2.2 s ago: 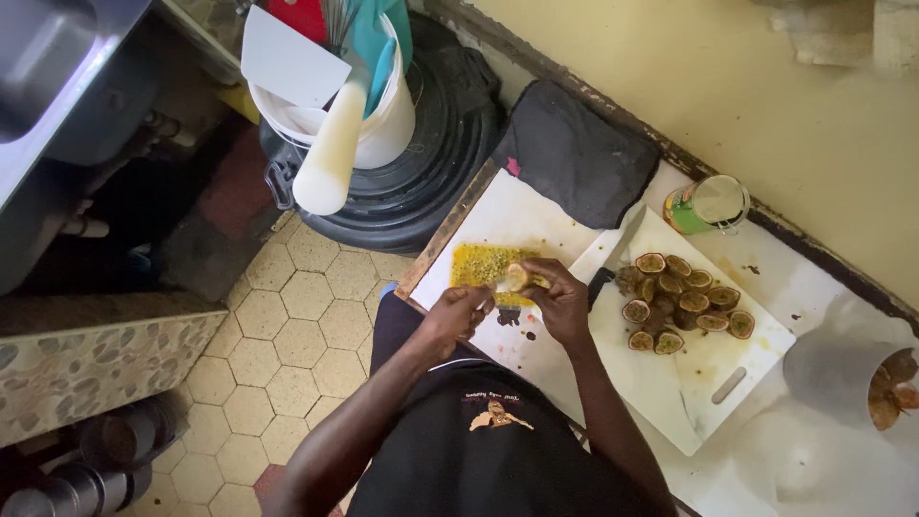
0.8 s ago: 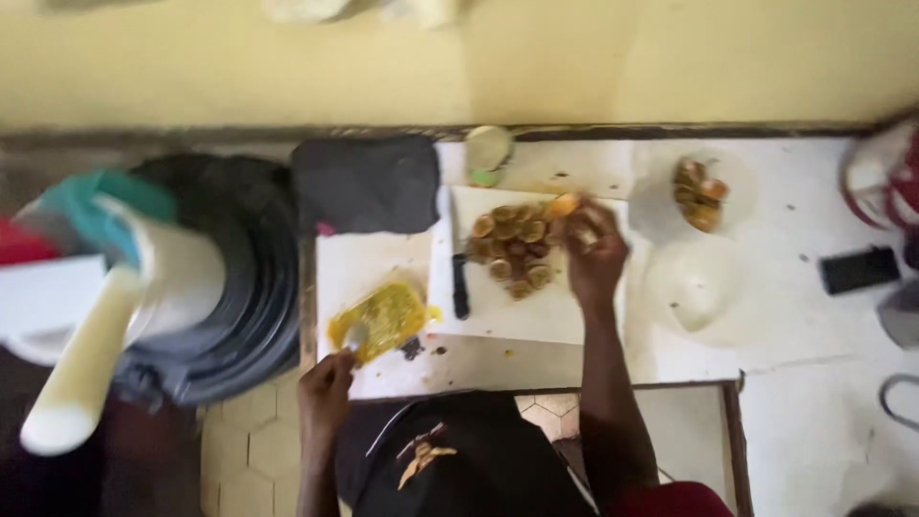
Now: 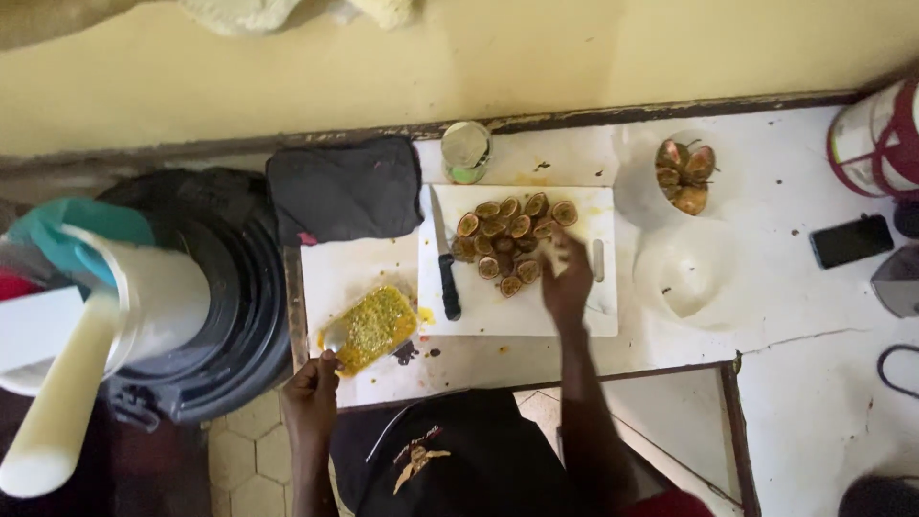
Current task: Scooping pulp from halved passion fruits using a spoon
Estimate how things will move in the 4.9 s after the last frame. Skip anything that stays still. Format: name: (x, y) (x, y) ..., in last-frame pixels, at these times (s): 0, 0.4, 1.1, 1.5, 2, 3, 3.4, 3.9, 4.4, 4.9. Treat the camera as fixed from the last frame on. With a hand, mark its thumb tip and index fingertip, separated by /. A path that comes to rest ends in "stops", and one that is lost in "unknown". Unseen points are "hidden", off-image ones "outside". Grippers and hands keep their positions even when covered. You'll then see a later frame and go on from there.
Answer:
metal spoon: (332, 342) (336, 347) (357, 351) (349, 359) (360, 353) (362, 344) (372, 351) (366, 346) (362, 344) (356, 342)
passion fruit half: (528, 270) (527, 265) (385, 328) (381, 333) (367, 339) (376, 324) (371, 330) (377, 330) (371, 324) (374, 313)
left hand: (326, 354)/(342, 375) (331, 361)/(348, 376) (356, 366)/(361, 378) (351, 372)/(349, 383) (363, 362)/(356, 392) (361, 358)/(358, 374) (358, 352)/(369, 370) (364, 353)/(360, 379) (363, 354)/(358, 376) (352, 350)/(356, 371)
right hand: (539, 246)/(553, 226) (520, 276)/(537, 253) (389, 343)/(385, 305) (388, 346)/(376, 312) (372, 354)/(359, 321) (385, 324)/(376, 307) (373, 349)/(363, 323) (386, 321)/(376, 306) (376, 330)/(369, 307) (381, 318)/(374, 294)

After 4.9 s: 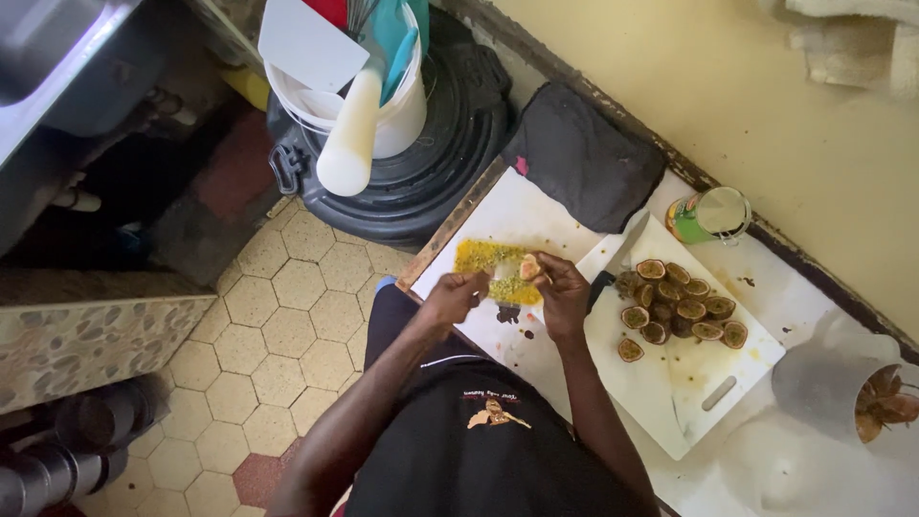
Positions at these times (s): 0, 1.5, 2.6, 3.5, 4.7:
metal spoon: (498, 274) (482, 271) (511, 283) (527, 296) (511, 285)
passion fruit half: (530, 267) (602, 281) hidden hidden hidden
passion fruit half: (629, 349) (629, 349) (629, 349) (534, 301) (527, 280)
left hand: (488, 277)/(479, 295) (473, 281)/(465, 289) (503, 289)/(488, 305) (519, 309)/(509, 320) (498, 295)/(495, 310)
right hand: (534, 276)/(540, 253) (599, 294)/(622, 271) (668, 341)/(707, 348) (522, 312)/(546, 280) (523, 288)/(527, 263)

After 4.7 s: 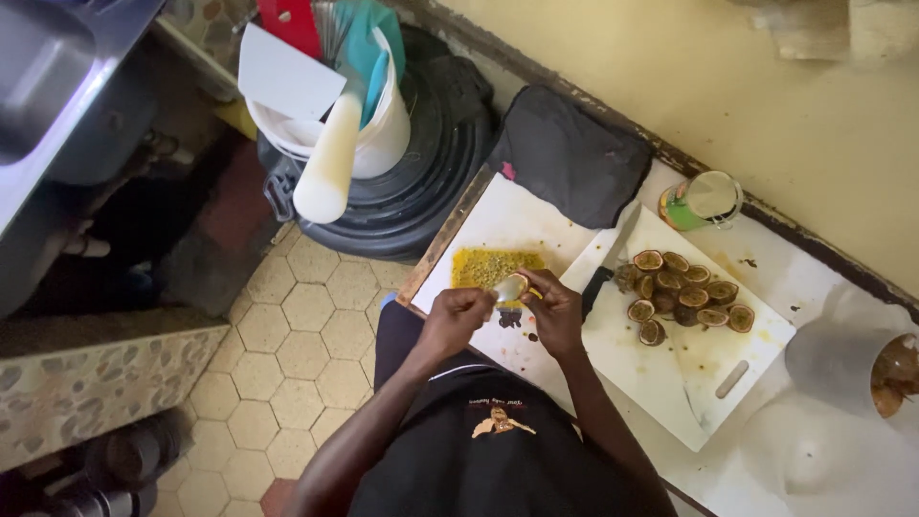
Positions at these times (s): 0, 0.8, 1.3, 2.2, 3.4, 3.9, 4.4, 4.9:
metal spoon: (505, 290) (501, 293) (498, 289) (479, 270) (505, 257) (504, 270) (497, 281) (503, 290)
passion fruit half: (740, 317) (740, 317) (740, 317) (740, 317) (740, 317) (740, 317) (612, 301) (520, 294)
left hand: (494, 301)/(491, 317) (492, 287)/(479, 308) (492, 299)/(472, 315) (472, 279)/(464, 297) (496, 267)/(486, 288) (496, 280)/(482, 303) (492, 289)/(481, 306) (495, 302)/(482, 309)
right hand: (517, 293)/(519, 267) (514, 291)/(517, 266) (515, 288)/(518, 264) (510, 290)/(513, 268) outside (732, 320)/(770, 308) (601, 318)/(628, 299) (518, 313)/(529, 275)

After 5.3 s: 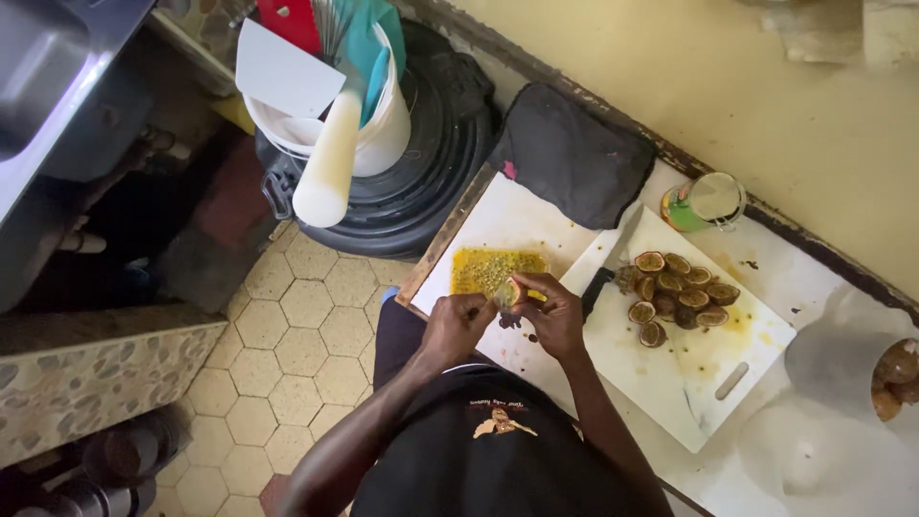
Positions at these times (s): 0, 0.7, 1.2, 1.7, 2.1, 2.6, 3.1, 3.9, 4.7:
metal spoon: (501, 296) (500, 291) (505, 297) (506, 287) (506, 283) (509, 292) (503, 289) (504, 280) (476, 282)
passion fruit half: (514, 292) (517, 287) (519, 283) (521, 281) (524, 282) (522, 281) (523, 279) (518, 277) (557, 281)
left hand: (503, 302)/(477, 324) (495, 305)/(477, 312) (499, 298)/(495, 320) (500, 295)/(497, 314) (502, 289)/(482, 307) (498, 290)/(497, 313) (497, 293)/(484, 311) (498, 284)/(477, 302) (469, 287)/(465, 304)
right hand: (508, 308)/(515, 271) (531, 288)/(525, 269) (513, 300)/(521, 273) (528, 291)/(531, 266) (532, 288)/(531, 261) (518, 296)/(524, 269) (526, 289)/(531, 261) (519, 288)/(525, 259) (554, 292)/(574, 260)

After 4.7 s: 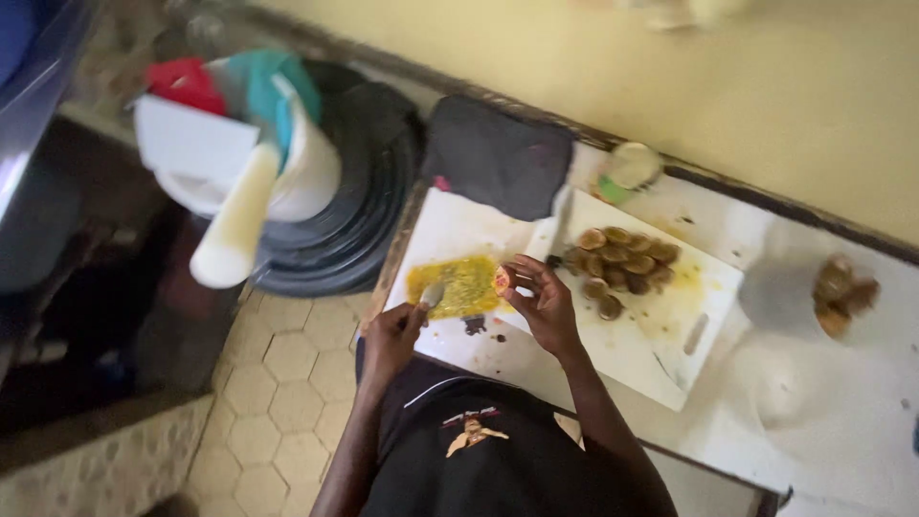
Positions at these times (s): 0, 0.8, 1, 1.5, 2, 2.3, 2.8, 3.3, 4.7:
metal spoon: (429, 299) (446, 288) (448, 289) (449, 295) (445, 302) (440, 303) (449, 305) (442, 300) (451, 294)
passion fruit half: (504, 280) (884, 303) (865, 297) hidden hidden hidden hidden hidden hidden
passion fruit half: (659, 274) (659, 274) (659, 274) (659, 274) (662, 284) (608, 276) (468, 303) (461, 291) (470, 287)
left hand: (423, 306)/(424, 323) (439, 306)/(436, 320) (441, 306)/(431, 329) (442, 315)/(435, 329) (441, 318)/(437, 329) (442, 321)/(440, 323) (446, 322)/(436, 334) (441, 318)/(432, 329) (441, 307)/(432, 322)
right hand: (503, 291)/(516, 257) (884, 300)/outside (854, 307)/(898, 295) (665, 283)/(702, 280) (642, 275)/(667, 269) (582, 279)/(615, 257) (467, 322)/(474, 286) (464, 307)/(467, 272) (481, 293)/(477, 269)

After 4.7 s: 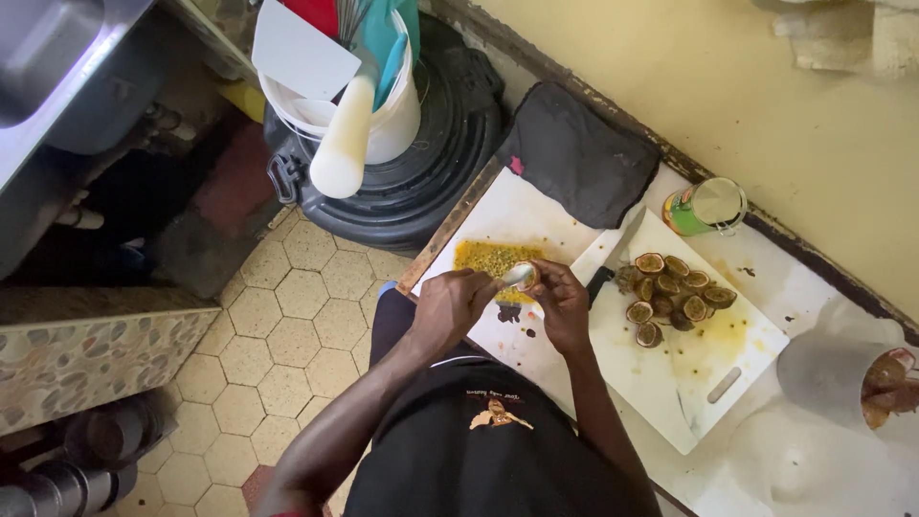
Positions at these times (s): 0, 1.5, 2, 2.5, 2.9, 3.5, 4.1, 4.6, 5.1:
metal spoon: (513, 276) (513, 291) (500, 277) (505, 280) (509, 285) (502, 288) (478, 269) (487, 281) (474, 271)
passion fruit half: (526, 276) (525, 274) (529, 272) (527, 278) (525, 277) (525, 278) (520, 270) (509, 270) (583, 269)
left hand: (500, 286)/(484, 298) (501, 296)/(503, 300) (487, 287)/(493, 295) (493, 289)/(490, 289) (495, 294)/(497, 302) (491, 295)/(488, 303) (466, 273)/(465, 286) (478, 287)/(472, 294) (459, 283)/(462, 290)
right hand: (536, 285)/(536, 260) (528, 286)/(536, 262) (535, 282)/(542, 259) (538, 287)/(539, 264) (523, 289)/(532, 262) (536, 285)/(537, 263) (520, 281)/(525, 260) (516, 281)/(520, 257) (583, 279)/(596, 258)

